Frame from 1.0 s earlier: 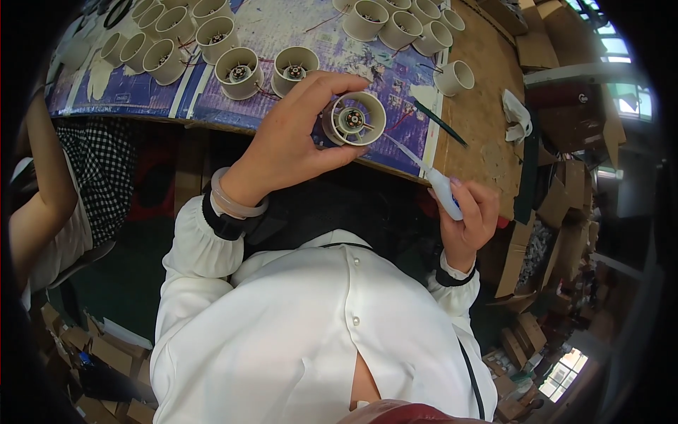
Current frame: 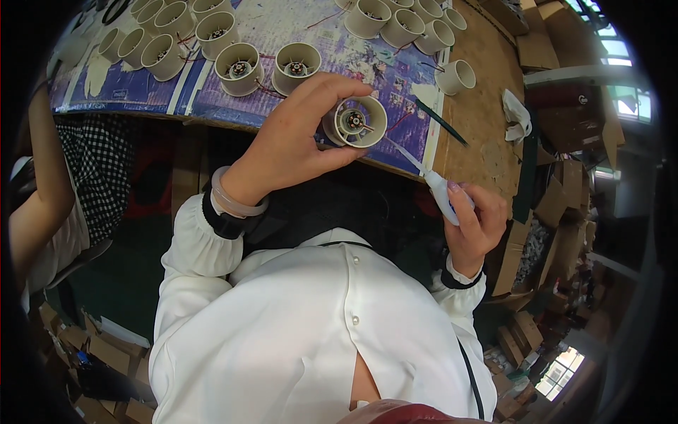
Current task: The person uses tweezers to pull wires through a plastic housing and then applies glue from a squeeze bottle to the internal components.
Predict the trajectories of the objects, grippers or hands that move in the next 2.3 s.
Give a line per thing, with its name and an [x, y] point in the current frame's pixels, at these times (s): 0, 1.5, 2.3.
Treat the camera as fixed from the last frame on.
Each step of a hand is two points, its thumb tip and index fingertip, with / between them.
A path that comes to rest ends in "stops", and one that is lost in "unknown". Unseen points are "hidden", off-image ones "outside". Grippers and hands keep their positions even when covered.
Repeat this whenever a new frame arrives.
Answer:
white cylindrical plastic housing: [357, 122] [286, 37] [280, 37]
small white glue squeeze bottle: [441, 195] [503, 139] [514, 153]
white cylindrical plastic housing: [297, 68] [244, 22] [239, 27]
left hand: [356, 148]/[371, 93] [292, 60]/[288, 14] [221, 59]/[209, 27]
right hand: [444, 194]/[452, 186] [495, 140]/[498, 132] [300, 69]/[319, 11]

